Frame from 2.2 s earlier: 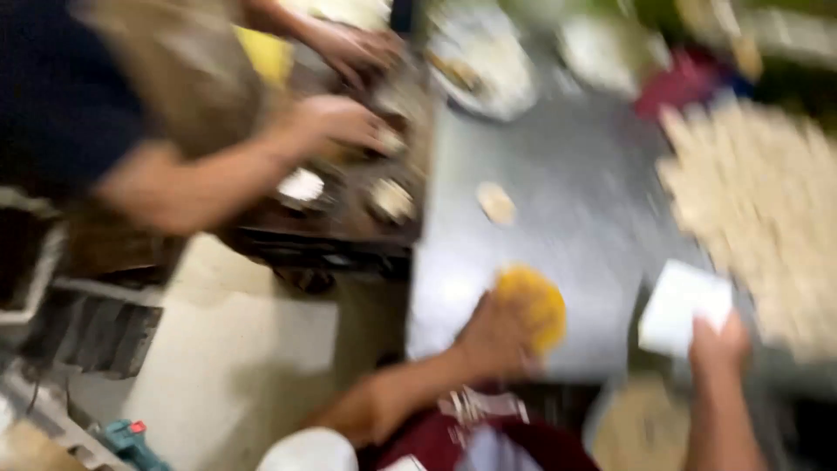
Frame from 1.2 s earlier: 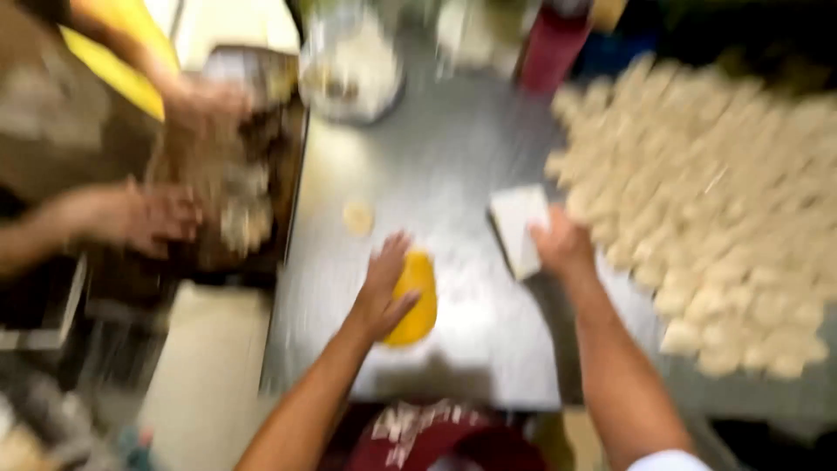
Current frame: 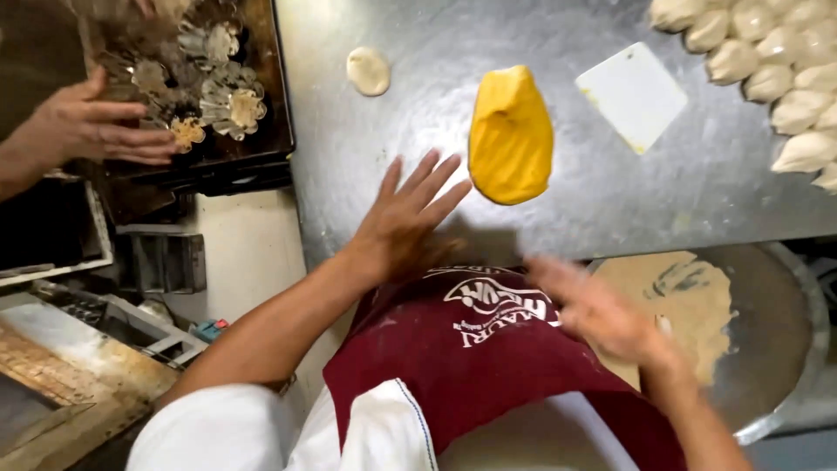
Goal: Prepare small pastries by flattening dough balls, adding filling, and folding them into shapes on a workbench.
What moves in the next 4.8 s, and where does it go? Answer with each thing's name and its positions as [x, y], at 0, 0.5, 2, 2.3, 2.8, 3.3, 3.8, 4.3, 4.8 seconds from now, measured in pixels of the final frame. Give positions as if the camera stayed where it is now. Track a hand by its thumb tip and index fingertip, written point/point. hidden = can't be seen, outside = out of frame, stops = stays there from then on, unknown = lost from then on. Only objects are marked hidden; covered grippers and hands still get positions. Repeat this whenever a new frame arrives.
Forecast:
small pale dough piece: [368, 71] [368, 71] [368, 71] [368, 71] [399, 143] [385, 157] [393, 197] [473, 224] [418, 207]
pinch of yellow filling: hidden hidden hidden hidden hidden hidden hidden [478, 214] [416, 204]
left hand: [459, 248]/[472, 185] [462, 299]/[490, 258] [454, 246]/[476, 206] [533, 169]/[550, 118] [410, 116]/[392, 111] [370, 169]/[359, 163] [380, 201]/[387, 182] [463, 205]/[473, 194] [423, 229]/[415, 171]
right hand: [554, 322]/[527, 281] [544, 319]/[559, 293] [599, 336]/[598, 312] [659, 161]/[664, 142] [567, 130]/[561, 117] [340, 90]/[337, 59] [538, 174]/[567, 149] [486, 218]/[488, 198] [428, 231]/[413, 205]

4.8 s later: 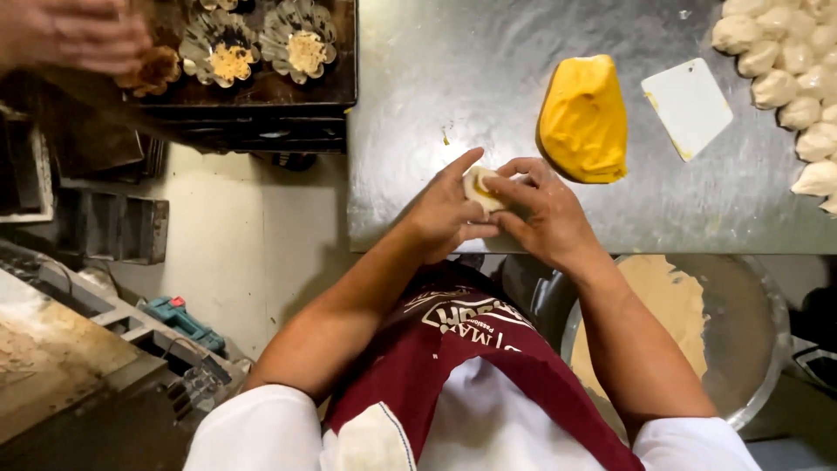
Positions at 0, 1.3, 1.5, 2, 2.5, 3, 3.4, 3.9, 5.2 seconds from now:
small pale dough piece: [484, 190] [491, 192] [497, 185] [492, 182] [488, 195] [542, 234] [582, 263] [628, 296] hidden
left hand: [487, 213]/[477, 155] [496, 272]/[503, 211] [483, 254]/[488, 207] [473, 249]/[479, 217] [475, 213]/[488, 191] [437, 251]/[450, 226] [371, 250]/[391, 210] [564, 205]/[596, 162] [557, 173]/[517, 92]
right hand: [493, 216]/[487, 186] [459, 124]/[459, 98] [485, 222]/[490, 198] [488, 239]/[487, 220] [502, 211]/[491, 198] [457, 185]/[485, 159] [452, 153]/[497, 105] [638, 303]/[662, 288] [670, 136]/[726, 113]

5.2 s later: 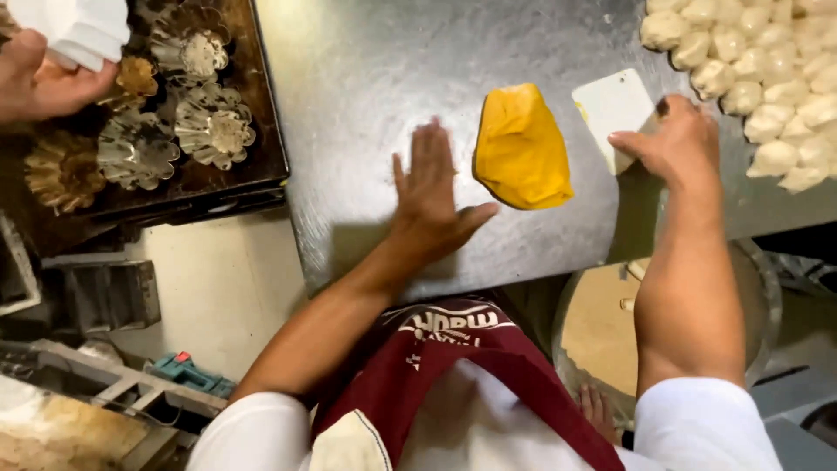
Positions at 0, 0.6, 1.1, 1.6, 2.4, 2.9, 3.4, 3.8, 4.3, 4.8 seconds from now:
yellow filling lump: [521, 147] [542, 135] [477, 58] [495, 97] stops
white plastic dough scraper: [615, 118] [619, 139] [539, 62] [598, 156] stops
small pale dough piece: hidden hidden hidden [721, 78] [511, 219] [502, 231] [499, 196] [501, 216] [531, 219] [531, 216]
pinch of yellow filling: hidden hidden hidden hidden hidden hidden [536, 167] [504, 218] hidden hidden
left hand: [501, 211]/[446, 134] [587, 182]/[598, 117] [560, 84]/[560, 29] [551, 94]/[544, 24] [430, 245]/[425, 213] [507, 239]/[500, 210] [493, 187]/[492, 177] [504, 217]/[500, 191] [532, 224]/[521, 204] [531, 263]/[542, 234]
right hand: [615, 137]/[667, 104] [613, 151]/[632, 133] [544, 88]/[551, 71] [703, 100]/[721, 77] [496, 193]/[497, 186] [516, 116]/[539, 93] [534, 173]/[543, 149] [531, 207]/[528, 206] [548, 221]/[544, 216] [551, 221]/[542, 183]

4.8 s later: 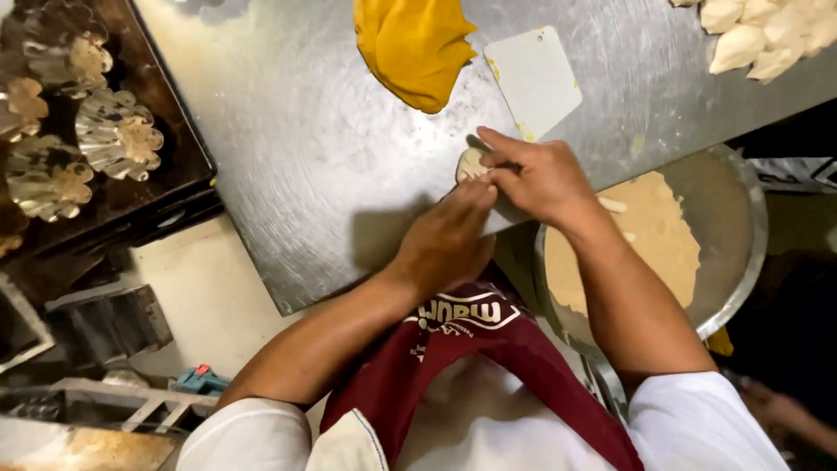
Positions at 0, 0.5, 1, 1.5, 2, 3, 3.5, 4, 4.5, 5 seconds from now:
small pale dough piece: [473, 166] [476, 161] [469, 156] [468, 158] [457, 179] [561, 241] hidden hidden hidden hidden
small pale dough piece: hidden hidden hidden hidden hidden hidden outside [480, 186] [461, 194] [446, 149]
left hand: [484, 217]/[487, 184] [463, 254]/[482, 202] [470, 233]/[475, 198] [459, 207]/[468, 181] [448, 244]/[451, 215] [387, 201]/[396, 184] [499, 139]/[506, 122] [403, 209]/[406, 194] [463, 190]/[450, 175] [425, 144]/[429, 137]
right hand: [496, 168]/[477, 128] [458, 89]/[468, 27] [465, 234]/[471, 196] [480, 203]/[471, 183] [467, 219]/[468, 214] [578, 243]/[579, 211] outside [457, 162]/[473, 135] [441, 30]/outside [465, 125]/[463, 95]

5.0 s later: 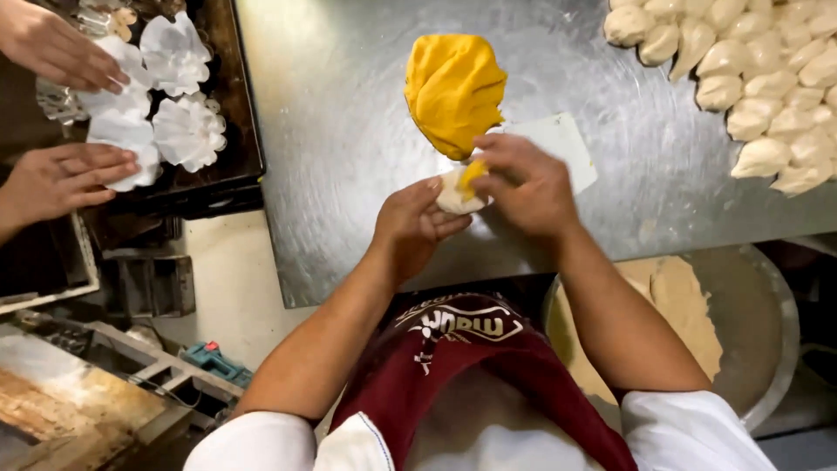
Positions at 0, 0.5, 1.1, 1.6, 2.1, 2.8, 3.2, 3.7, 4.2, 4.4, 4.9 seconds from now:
small pale dough piece: [459, 192] [443, 206] [480, 203] [469, 210] [476, 202] [484, 221] [476, 217] [509, 241] [543, 266] [557, 276] hidden
pinch of yellow filling: [471, 177] [444, 211] hidden hidden hidden hidden hidden hidden hidden hidden hidden
left hand: [440, 184]/[447, 179] [449, 218]/[443, 181] [478, 205]/[484, 185] [479, 275]/[483, 232] [446, 271]/[460, 234] [481, 215]/[488, 187] [459, 251]/[471, 222] [368, 263]/[371, 257] [361, 260]/[367, 256] [397, 244]/[404, 241] [459, 218]/[470, 209]
right hand: [474, 175]/[478, 149] [462, 231]/[454, 209] [490, 200]/[489, 168] [467, 136]/[463, 109] [451, 273]/[468, 243] [487, 207]/[493, 191] [481, 239]/[482, 226] [415, 243]/[462, 199] [427, 249]/[442, 209] [551, 280]/[561, 260] [834, 110]/outside

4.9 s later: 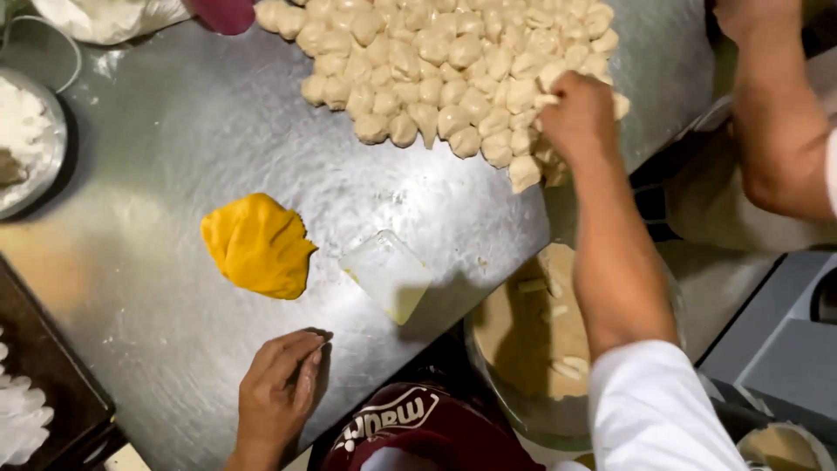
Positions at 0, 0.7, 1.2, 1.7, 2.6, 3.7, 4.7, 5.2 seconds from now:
small pale dough piece: [549, 98] [328, 374] [297, 369] [273, 331] [306, 325] [324, 346] [333, 339] [348, 343]
pinch of yellow filling: hidden hidden hidden [303, 217] [302, 325] hidden hidden hidden
left hand: [313, 356]/[320, 342] [295, 411]/[292, 391] [298, 388]/[293, 355] [260, 337]/[267, 321] [289, 335]/[298, 307] [352, 379]/[336, 352] [341, 411]/[340, 367] [337, 336]/[325, 310]
right hand: [549, 119]/[550, 105] [248, 381]/[240, 372] [286, 212]/[287, 194] [308, 217]/[307, 194] [322, 325]/[283, 301] [335, 325]/[319, 298] [350, 401]/[354, 360] [342, 319]/[338, 303]

